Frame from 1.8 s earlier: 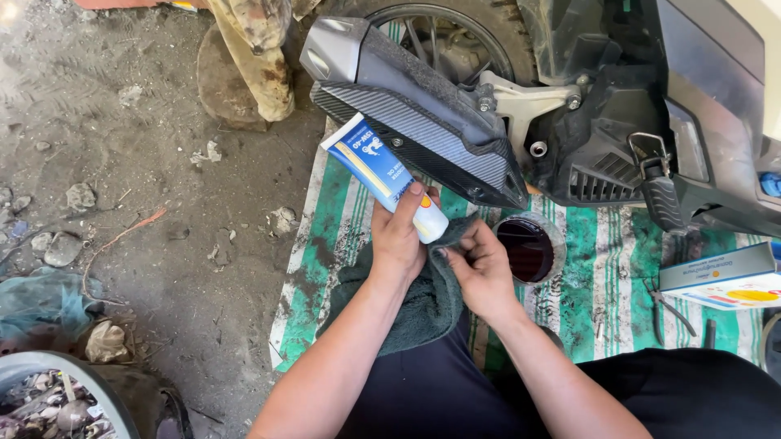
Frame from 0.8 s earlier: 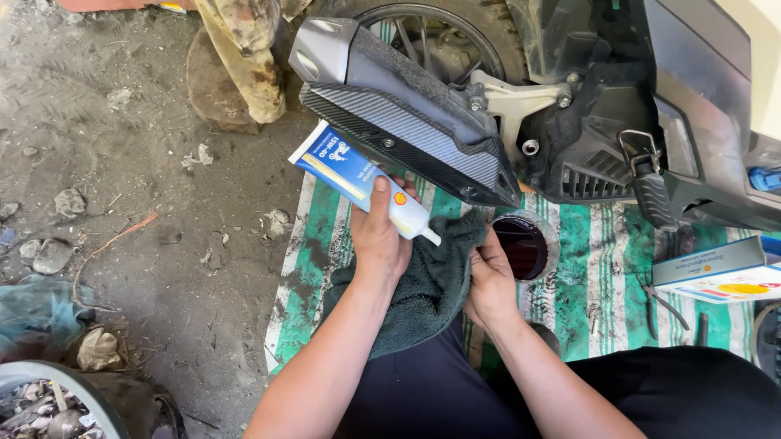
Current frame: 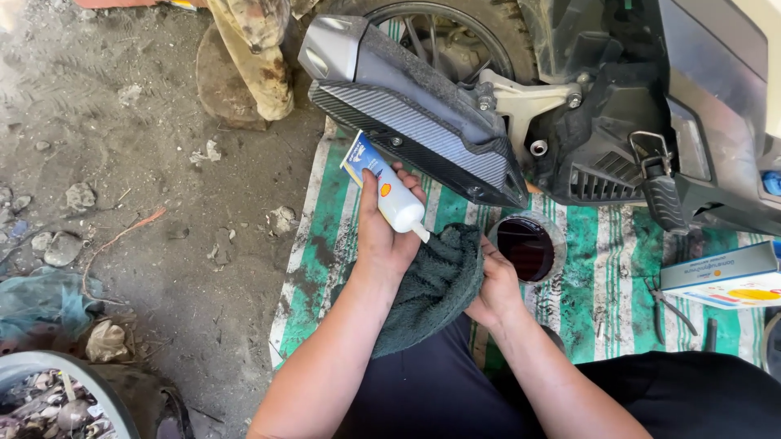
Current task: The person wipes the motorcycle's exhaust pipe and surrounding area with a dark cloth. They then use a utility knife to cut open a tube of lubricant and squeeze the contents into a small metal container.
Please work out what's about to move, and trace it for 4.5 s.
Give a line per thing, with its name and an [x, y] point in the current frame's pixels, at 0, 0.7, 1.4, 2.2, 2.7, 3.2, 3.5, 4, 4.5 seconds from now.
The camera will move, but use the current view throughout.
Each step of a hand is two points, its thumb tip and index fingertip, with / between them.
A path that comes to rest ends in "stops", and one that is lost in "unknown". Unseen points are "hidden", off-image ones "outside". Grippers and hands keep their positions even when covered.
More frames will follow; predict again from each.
blue and white lubricant tube: [386, 188] [410, 189] [511, 224] [523, 265] [509, 256] [477, 291] [445, 298] [409, 299] [407, 305]
dark green cloth: [425, 290] [272, 346] stops
blue utility knife: [772, 183] [772, 183] [772, 183] [780, 172] outside [695, 181] [595, 172] [486, 207] [487, 210]
left hand: [362, 170]/[395, 166] [412, 196]/[428, 165] [529, 323]/[520, 315] [554, 246]/[558, 213] [544, 224]/[539, 201] [501, 235]/[506, 212] [470, 244]/[472, 223] [420, 239]/[434, 237] [415, 231]/[428, 245]
right hand: [468, 247]/[462, 233] [521, 262]/[518, 222] [574, 249]/[580, 228] outside outside unknown

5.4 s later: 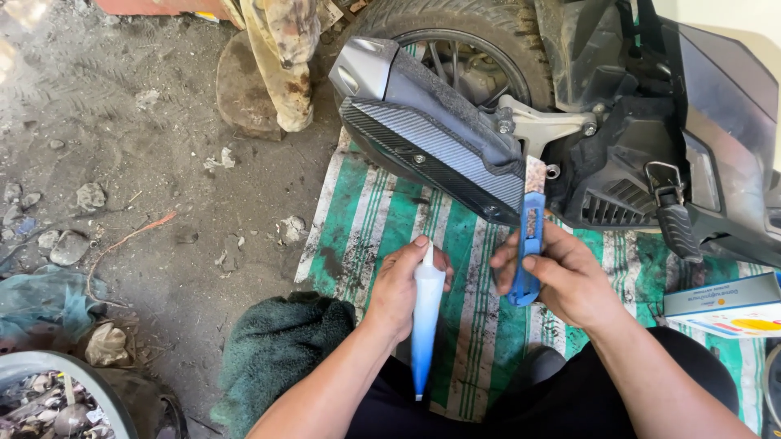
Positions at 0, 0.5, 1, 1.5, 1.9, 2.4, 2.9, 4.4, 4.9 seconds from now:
blue and white lubricant tube: [425, 321] [436, 330] [430, 330] [432, 333] [432, 333] [431, 335] [432, 339] [430, 334] [436, 330]
blue utility knife: [530, 234] [482, 270] [468, 272] [467, 271] [466, 272] [464, 274] [462, 273] [460, 283] [462, 281]
left hand: [425, 240]/[441, 268] [432, 264]/[446, 267] [437, 272]/[450, 283] [438, 275]/[455, 284] [439, 277]/[457, 288] [439, 279]/[452, 291] [438, 279]/[452, 292] [437, 300]/[449, 301] [441, 302]/[453, 303]
right hand: [525, 259]/[510, 236] [481, 284]/[467, 265] [464, 284]/[477, 286] [461, 282]/[486, 287] [460, 286]/[486, 288] [462, 288]/[489, 293] [459, 280]/[487, 293] [460, 312]/[488, 302] [458, 313]/[491, 302]

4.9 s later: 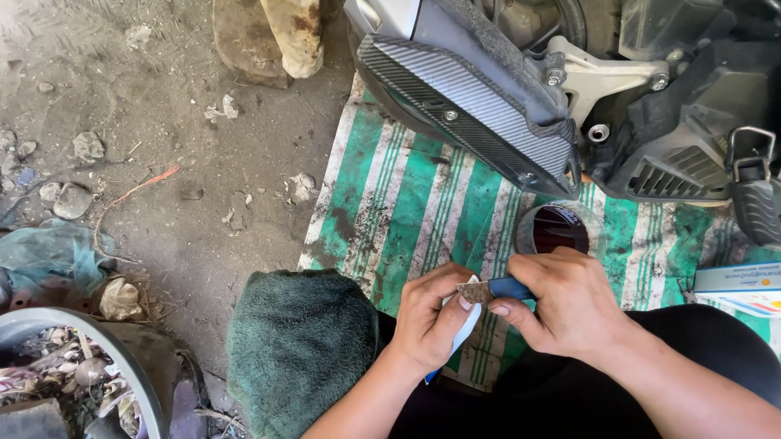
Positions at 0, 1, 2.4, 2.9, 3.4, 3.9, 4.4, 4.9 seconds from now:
blue and white lubricant tube: [463, 329] [468, 330] [466, 321] [464, 296] [468, 290] [458, 285] [483, 289] [449, 286]
blue utility knife: [506, 288] [542, 216] [538, 222] [507, 276] [504, 276] [496, 283] [531, 245] [565, 256]
left hand: [470, 299]/[482, 297] [477, 308]/[487, 315] [475, 296]/[487, 286] [447, 260]/[468, 249] [449, 259]/[454, 230] [412, 245]/[425, 225] [447, 249]/[442, 230] [460, 267]/[438, 240]
right hand: [487, 308]/[525, 296] [537, 227]/[545, 233] [527, 240]/[533, 250] [471, 308]/[478, 272] [477, 303]/[478, 272] [470, 305]/[474, 274] [492, 276]/[490, 260] [561, 260]/[544, 251]

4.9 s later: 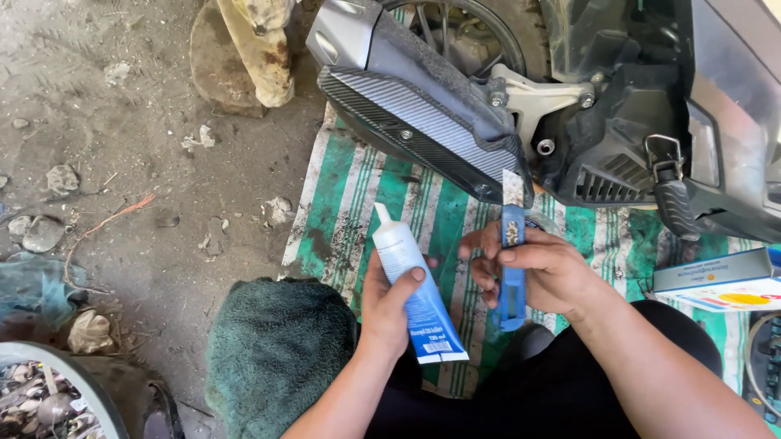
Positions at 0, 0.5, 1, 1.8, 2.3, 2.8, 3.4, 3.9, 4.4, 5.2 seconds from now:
blue and white lubricant tube: [417, 290] [418, 288] [395, 312] [270, 342] [275, 338] [276, 338] [275, 340] [278, 339] [276, 345] [439, 204]
blue utility knife: [512, 254] [522, 281] [494, 273] [401, 297] [423, 302] [421, 300] [427, 285] [399, 277] [400, 284] [530, 223]
left hand: [426, 272]/[406, 248] [426, 276]/[408, 256] [385, 286]/[384, 258] [243, 325]/[293, 267] [248, 320]/[298, 266] [247, 320]/[299, 279] [256, 324]/[293, 286] [257, 321]/[300, 269] [254, 330]/[298, 279] [448, 185]/[423, 175]
right hand: [509, 258]/[495, 251] [532, 294]/[513, 270] [490, 285]/[479, 269] [442, 316]/[394, 294] [443, 310]/[428, 289] [437, 298]/[436, 298] [444, 286]/[444, 284] [440, 298]/[406, 273] [449, 308]/[409, 284] [491, 265]/[510, 234]

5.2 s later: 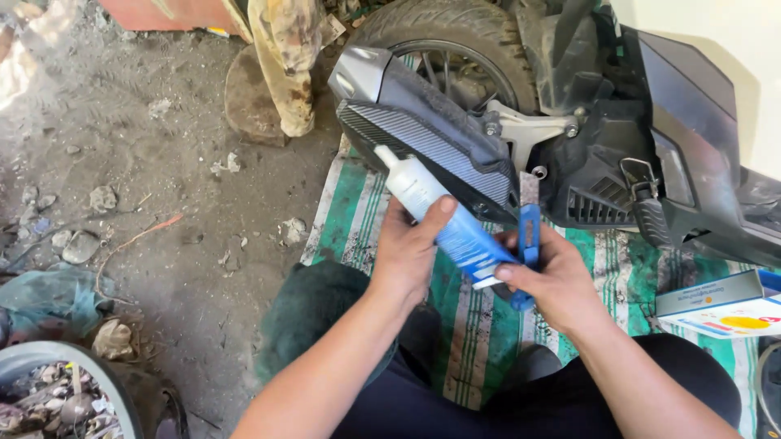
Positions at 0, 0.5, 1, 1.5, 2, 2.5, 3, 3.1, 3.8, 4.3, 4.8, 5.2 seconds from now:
blue and white lubricant tube: [447, 219] [493, 209] [430, 253] [438, 262] [457, 212] [426, 199] [466, 236] [455, 228] [371, 199] [359, 193] [370, 205] [371, 208]
blue utility knife: [528, 238] [552, 216] [542, 254] [512, 260] [529, 242] [559, 232] [520, 214] [498, 202] [449, 156] [407, 171] [411, 194] [417, 194]
left hand: [454, 202]/[433, 194] [440, 224]/[434, 228] [435, 236]/[449, 239] [445, 227]/[463, 262] [457, 229]/[447, 220] [420, 204]/[417, 207] [472, 244]/[459, 245] [462, 237]/[451, 234] [368, 188]/[371, 187] [367, 185]/[365, 179] [378, 198]/[373, 192] [384, 208]/[378, 195]
right hand: [493, 275]/[511, 248] [507, 247]/[527, 228] [505, 271]/[518, 269] [493, 257]/[497, 245] [514, 227]/[519, 240] [558, 209]/[541, 205] [488, 235]/[490, 218] [469, 230]/[472, 214] [430, 177]/[429, 176] [410, 183]/[406, 202] [411, 201]/[416, 198] [414, 200]/[419, 196]

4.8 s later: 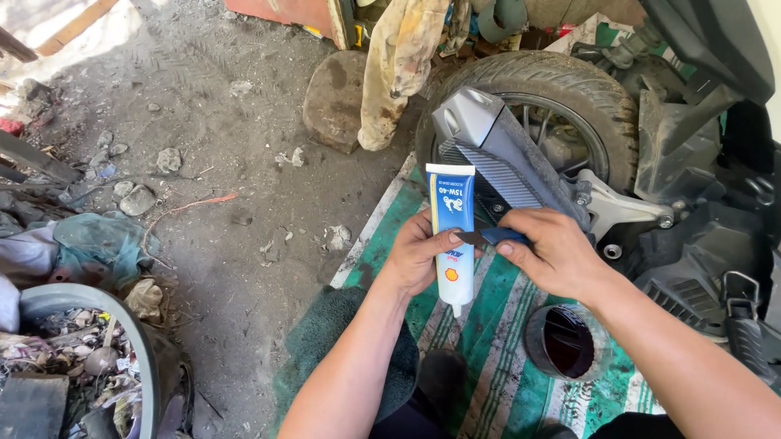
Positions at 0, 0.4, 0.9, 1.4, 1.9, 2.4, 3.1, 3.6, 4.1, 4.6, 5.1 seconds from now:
blue and white lubricant tube: [454, 237] [455, 241] [453, 244] [451, 244] [450, 244] [446, 236] [450, 214] stops
blue utility knife: [498, 237] [505, 239] [500, 242] [494, 240] [491, 238] [480, 230] [468, 237] stops
left hand: [466, 233]/[460, 224] [470, 245]/[465, 229] [468, 251]/[463, 231] [466, 249]/[461, 233] [462, 245]/[459, 234] [467, 250]/[446, 210] [443, 237]/[436, 242] stops
right hand: [498, 245]/[499, 242] [502, 245]/[504, 241] [499, 250]/[502, 239] [495, 248]/[497, 238] [490, 246]/[493, 237] [482, 243]/[493, 235] [473, 247]/[478, 239] stops

